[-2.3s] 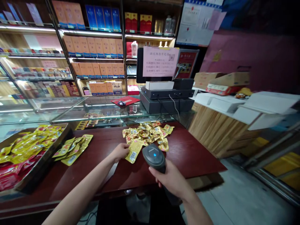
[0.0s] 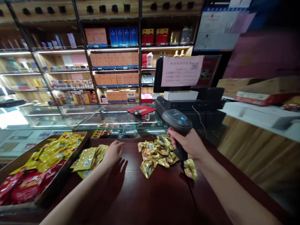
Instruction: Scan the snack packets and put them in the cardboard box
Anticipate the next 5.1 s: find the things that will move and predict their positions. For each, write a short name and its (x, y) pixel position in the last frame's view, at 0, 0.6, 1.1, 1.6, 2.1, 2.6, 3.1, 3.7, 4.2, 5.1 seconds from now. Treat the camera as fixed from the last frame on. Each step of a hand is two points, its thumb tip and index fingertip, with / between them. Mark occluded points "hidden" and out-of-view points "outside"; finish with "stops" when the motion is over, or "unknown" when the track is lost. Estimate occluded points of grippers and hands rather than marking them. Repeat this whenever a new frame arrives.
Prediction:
gray handheld barcode scanner: (178, 127) (170, 126) (168, 131) (170, 131) (172, 132) (173, 131) (164, 137) (154, 147) (155, 144) (167, 135)
crinkled gold snack packet: (144, 147) (149, 137) (148, 126) (145, 135) (152, 140) hidden hidden hidden hidden hidden
flat yellow snack packet: hidden hidden hidden hidden hidden hidden (137, 149) (140, 143) (141, 140) (90, 154)
left hand: (122, 149)/(125, 144) (144, 148)/(143, 144) (145, 137)/(143, 136) (142, 145)/(141, 141) (142, 146)/(143, 143) (149, 142)/(146, 143) (135, 140)/(136, 144) (144, 148)/(140, 145) (146, 145)/(143, 142) (95, 152)/(94, 151)

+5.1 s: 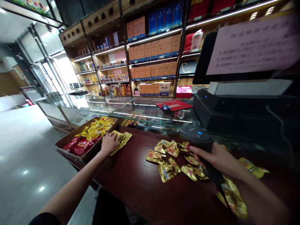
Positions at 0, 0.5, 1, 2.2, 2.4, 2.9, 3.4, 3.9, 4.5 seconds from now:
gray handheld barcode scanner: (199, 141) (245, 138) outside (221, 142) (215, 143) (195, 150) (190, 147) (191, 146) (188, 150)
crinkled gold snack packet: hidden hidden hidden (167, 142) (161, 142) (171, 138) (170, 129) (164, 133) (111, 167)
left hand: (120, 137)/(119, 136) (162, 145)/(161, 142) (224, 168)/(221, 160) (171, 146)/(169, 149) (166, 142)/(162, 145) (168, 133)/(165, 133) (166, 122)/(163, 122) (160, 128)/(158, 128) (114, 156)/(112, 156)
right hand: (187, 148)/(189, 150) (226, 142)/(224, 144) (284, 144)/(277, 143) (210, 149)/(213, 152) (206, 153)/(211, 155) (196, 163)/(195, 159) (189, 159)/(191, 160) (188, 158)/(189, 158) (179, 161)/(183, 161)

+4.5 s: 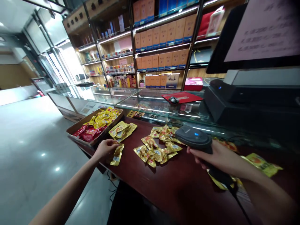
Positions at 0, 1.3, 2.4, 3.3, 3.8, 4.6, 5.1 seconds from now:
gray handheld barcode scanner: (197, 141) (214, 141) (204, 141) (194, 143) (196, 143) (189, 142) (184, 149)
crinkled gold snack packet: (117, 154) hidden hidden (100, 157) stops
crinkled gold snack packet: hidden (162, 142) (173, 130) (109, 150) hidden hidden hidden
crinkled gold snack packet: hidden hidden hidden (149, 144) (149, 144) (150, 134) (164, 133)
left hand: (120, 145)/(118, 144) (165, 145)/(162, 140) (175, 128)/(169, 127) (114, 144)/(111, 139) (129, 144)/(129, 142) (148, 133)/(149, 134) (168, 138)/(167, 130)
right hand: (187, 151)/(190, 152) (203, 152)/(206, 150) (200, 154)/(204, 154) (186, 155)/(192, 156) (189, 154)/(194, 155) (184, 155)/(186, 153) (183, 160)/(179, 152)

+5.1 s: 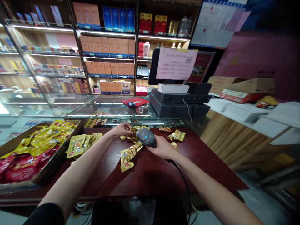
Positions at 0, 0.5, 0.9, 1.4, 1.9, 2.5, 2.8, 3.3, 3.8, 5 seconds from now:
gray handheld barcode scanner: (147, 139) (149, 143) (149, 143) (157, 144) (161, 143) (169, 147) (168, 148) (157, 138) (157, 138) (151, 146)
crinkled gold snack packet: (132, 132) (136, 127) (135, 127) (74, 162) (74, 167) (74, 172) (74, 172) (74, 172) (74, 172) hidden
crinkled gold snack packet: (126, 161) (126, 161) (126, 161) (126, 161) (126, 161) (127, 158) (126, 149) (145, 127) (148, 125) (73, 162)
left hand: (135, 135)/(133, 129) (141, 126)/(139, 125) (140, 127)/(137, 127) (83, 152)/(83, 152) (82, 156)/(81, 151) (130, 161)/(122, 157) (130, 153)/(126, 150) (150, 132)/(144, 130) (149, 133)/(147, 131) (71, 167)/(67, 163)
right hand: (148, 146)/(145, 142) (147, 150)/(147, 148) (146, 150)/(147, 149) (149, 148)/(154, 151) (152, 146)/(157, 152) (160, 150)/(163, 153) (159, 154)/(162, 156) (150, 143)/(153, 145) (151, 143)/(153, 146) (142, 151)/(145, 154)

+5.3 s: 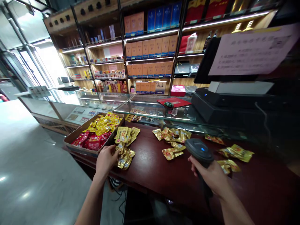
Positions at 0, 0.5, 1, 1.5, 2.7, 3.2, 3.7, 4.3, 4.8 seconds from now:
gray handheld barcode scanner: (201, 156) (223, 162) (244, 178) (227, 168) (219, 158) (208, 162) (209, 164) (232, 165) (237, 169)
crinkled gold snack packet: (169, 154) (169, 154) (181, 149) (196, 141) (192, 137) (140, 153) (136, 158) stops
left hand: (118, 150)/(116, 147) (167, 152)/(163, 144) (186, 157)/(184, 152) (200, 150)/(190, 143) (198, 147)/(188, 143) (140, 160)/(137, 155) (136, 164)/(131, 157) (176, 143)/(177, 142) (176, 145)/(181, 145)
right hand: (188, 157)/(190, 162) (207, 162)/(208, 167) (229, 178)/(229, 184) (215, 171)/(216, 173) (208, 162)/(208, 165) (194, 163)/(196, 170) (195, 165)/(197, 170) (218, 165)/(219, 171) (223, 170)/(226, 174)

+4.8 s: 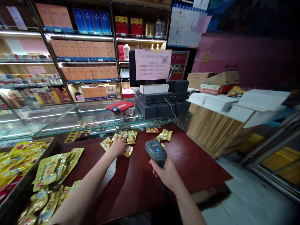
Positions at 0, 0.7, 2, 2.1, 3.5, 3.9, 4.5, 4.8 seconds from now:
gray handheld barcode scanner: (157, 154) (147, 161) (144, 168) (142, 169) (151, 157) (151, 156) (144, 165) (141, 171)
crinkled gold snack packet: (120, 137) (129, 141) (114, 152) (100, 161) hidden hidden (64, 193) (64, 193)
crinkled gold snack packet: (106, 144) (106, 144) (106, 144) (106, 144) (105, 145) (114, 145) (131, 150) (131, 150)
left hand: (123, 149)/(129, 147) (131, 142)/(125, 143) (119, 158)/(115, 151) (103, 164)/(100, 157) (106, 142)/(99, 147) (116, 145)/(108, 145) (132, 154)/(129, 150) (132, 156)/(130, 153)
right hand: (150, 160)/(153, 162) (140, 169)/(142, 168) (136, 177)/(139, 176) (134, 178)/(137, 177) (144, 164)/(147, 166) (146, 162)/(148, 164) (139, 174)/(139, 170) (136, 182)/(138, 180)

